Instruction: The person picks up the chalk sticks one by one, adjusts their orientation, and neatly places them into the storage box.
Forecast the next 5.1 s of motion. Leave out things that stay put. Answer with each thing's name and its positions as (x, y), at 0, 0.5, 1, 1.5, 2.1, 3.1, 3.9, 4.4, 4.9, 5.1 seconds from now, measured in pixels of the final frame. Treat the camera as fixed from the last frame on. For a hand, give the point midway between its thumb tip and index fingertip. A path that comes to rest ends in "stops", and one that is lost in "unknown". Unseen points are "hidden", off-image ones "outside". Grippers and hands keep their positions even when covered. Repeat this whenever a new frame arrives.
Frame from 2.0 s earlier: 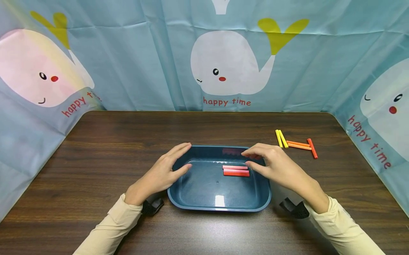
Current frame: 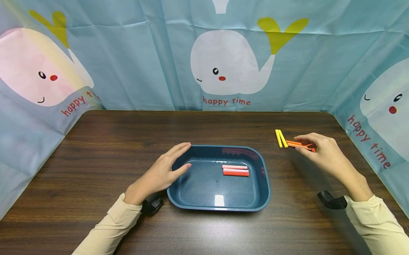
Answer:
red chalk stick: (313, 149) (313, 149) (313, 149) (312, 147) (312, 146) (308, 146) (287, 148) (273, 153) (263, 158) (258, 160)
right hand: (294, 145) (305, 144) (308, 146) (308, 148) (310, 148) (307, 147) (284, 150) (270, 155) (260, 161) (255, 163)

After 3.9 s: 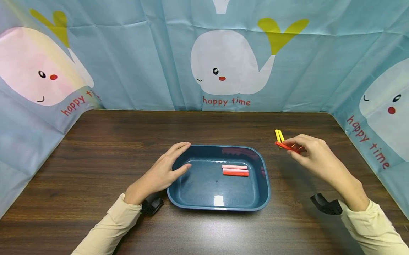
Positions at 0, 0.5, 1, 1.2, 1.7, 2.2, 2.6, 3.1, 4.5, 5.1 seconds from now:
red chalk stick: (287, 147) (273, 153) (263, 158) (258, 160) (248, 165) (242, 169) (240, 170) (236, 172) (236, 178) (237, 177)
right hand: (284, 150) (270, 155) (260, 161) (255, 163) (244, 167) (237, 171) (235, 172) (230, 174) (230, 177) (229, 172)

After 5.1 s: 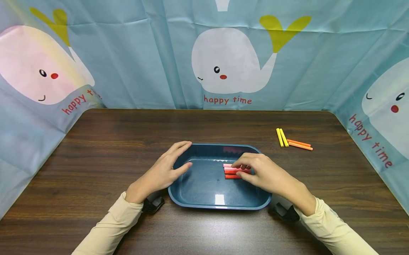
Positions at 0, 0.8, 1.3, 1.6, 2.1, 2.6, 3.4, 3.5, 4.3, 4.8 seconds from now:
right hand: (231, 172) (254, 157) (263, 153) (270, 151) (279, 149) (289, 147) (293, 148) (293, 148) (297, 150) (292, 149)

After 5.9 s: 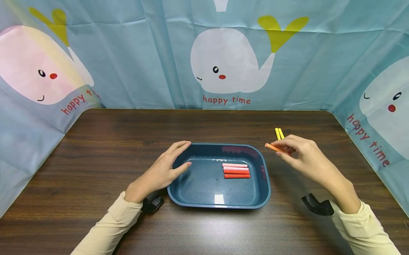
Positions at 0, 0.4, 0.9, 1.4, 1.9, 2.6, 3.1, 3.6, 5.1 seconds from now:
light orange chalk stick: (276, 149) (269, 152) (258, 158) (247, 164) (240, 170) (236, 176) (237, 178) stops
right hand: (272, 152) (265, 154) (254, 161) (240, 166) (232, 171) (228, 178) (230, 179) (230, 180) (240, 164)

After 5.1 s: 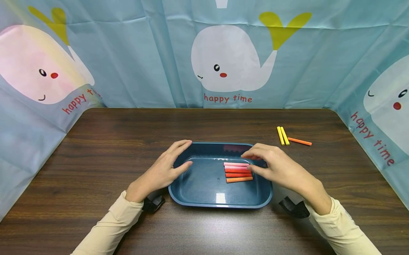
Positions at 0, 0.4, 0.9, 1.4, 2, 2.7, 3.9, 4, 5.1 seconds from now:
dark orange chalk stick: (300, 142) (300, 142) (300, 142) (300, 142) (300, 142) (300, 148) (292, 140) (291, 140) (264, 151)
right hand: (241, 163) (256, 154) (280, 142) (292, 140) (294, 143) (295, 148) (288, 141) (288, 141) (258, 154)

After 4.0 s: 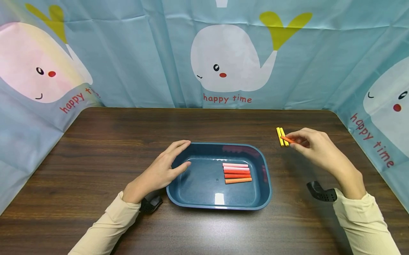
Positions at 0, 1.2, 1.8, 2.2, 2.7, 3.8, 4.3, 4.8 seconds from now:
dark orange chalk stick: (291, 141) (264, 152) (252, 160) (245, 167) (240, 172) (236, 182) (236, 185) (236, 185)
right hand: (287, 142) (257, 154) (246, 163) (238, 168) (232, 174) (230, 184) stops

